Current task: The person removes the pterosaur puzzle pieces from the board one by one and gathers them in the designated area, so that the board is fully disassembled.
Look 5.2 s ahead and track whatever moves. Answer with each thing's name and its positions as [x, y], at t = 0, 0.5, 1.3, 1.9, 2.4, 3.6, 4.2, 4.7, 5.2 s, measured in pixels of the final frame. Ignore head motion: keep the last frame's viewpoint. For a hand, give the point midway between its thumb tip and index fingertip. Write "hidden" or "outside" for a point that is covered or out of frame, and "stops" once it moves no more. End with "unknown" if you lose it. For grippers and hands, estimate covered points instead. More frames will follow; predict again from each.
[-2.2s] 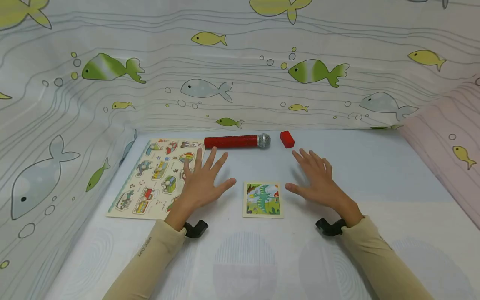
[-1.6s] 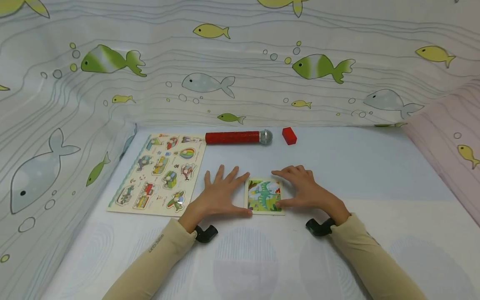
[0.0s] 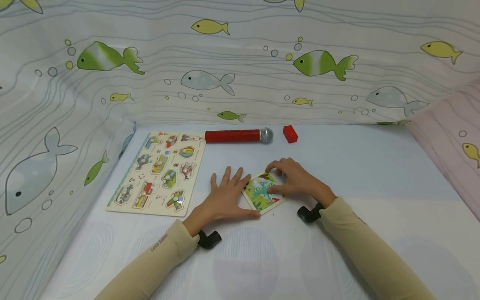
green and brown corner puzzle piece: [268, 177] [269, 177] [270, 178] [269, 178] [271, 177] [288, 167] [293, 166] [294, 163] [293, 159]
right hand: [263, 182] [264, 182] [263, 185] [264, 183] [263, 181] [284, 163] [286, 169] [288, 165] [287, 161]

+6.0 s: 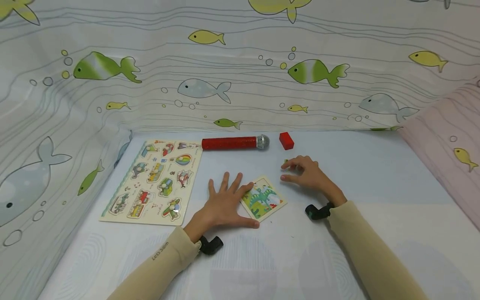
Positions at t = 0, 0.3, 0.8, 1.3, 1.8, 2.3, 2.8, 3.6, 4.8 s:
pale blue and teal edge puzzle piece: [271, 192] [271, 192] [271, 192] [271, 192] [265, 188] [264, 187] [264, 186] [264, 182] [308, 165]
right hand: [278, 174] [266, 190] [265, 191] [264, 189] [259, 188] [258, 189] [258, 188] [258, 183] [304, 166]

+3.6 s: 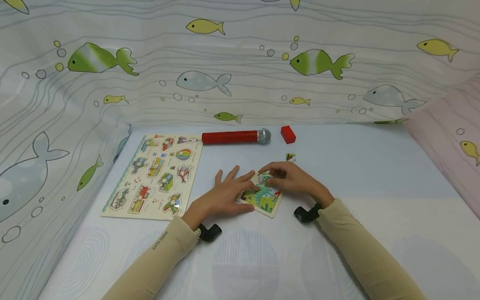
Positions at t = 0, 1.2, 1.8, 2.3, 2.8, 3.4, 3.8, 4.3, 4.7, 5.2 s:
pale blue and teal edge puzzle piece: [265, 178] [311, 160] stops
right hand: [260, 178] [306, 161] [304, 157] [304, 159] [306, 155] [281, 173] [269, 192] [269, 194] [269, 193] [271, 184]

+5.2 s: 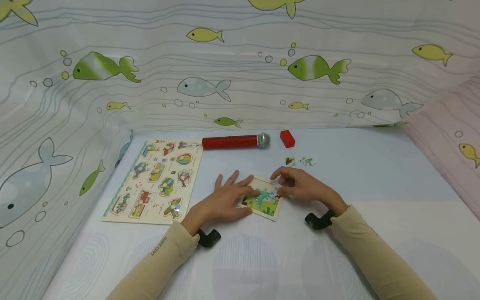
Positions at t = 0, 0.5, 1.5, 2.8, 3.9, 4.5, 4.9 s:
white and red corner puzzle piece: [277, 188] [285, 184] [324, 164] [325, 163] hidden hidden [324, 163]
right hand: [271, 187] [280, 182] [318, 160] [319, 163] [310, 157] [283, 169] [268, 180]

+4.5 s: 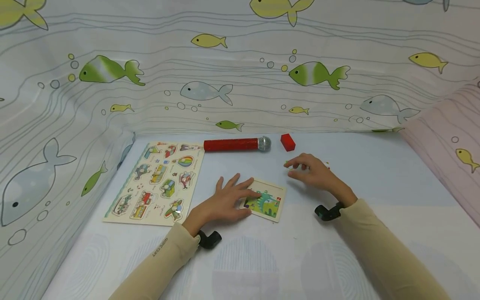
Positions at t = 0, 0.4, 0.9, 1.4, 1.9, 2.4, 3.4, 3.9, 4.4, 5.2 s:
pale blue puzzle piece: hidden hidden hidden [256, 195] [256, 195] [256, 195] [257, 196] [258, 194] [261, 192] [280, 181]
left hand: [251, 205] [252, 205] [252, 205] [250, 201] [250, 195] stops
right hand: [283, 171] [269, 183] [260, 192] [256, 193] [255, 196] [255, 196] [256, 196] [256, 195] [255, 194] [279, 179]

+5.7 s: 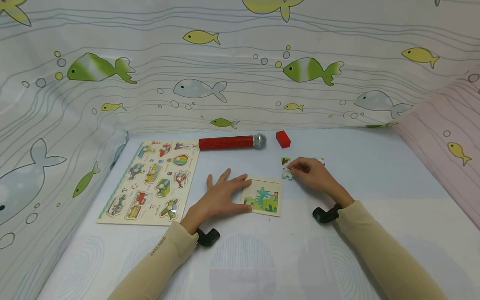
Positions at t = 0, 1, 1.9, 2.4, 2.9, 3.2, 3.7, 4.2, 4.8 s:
right hand: [287, 172] [286, 177] [285, 174] [266, 188] [261, 192] stops

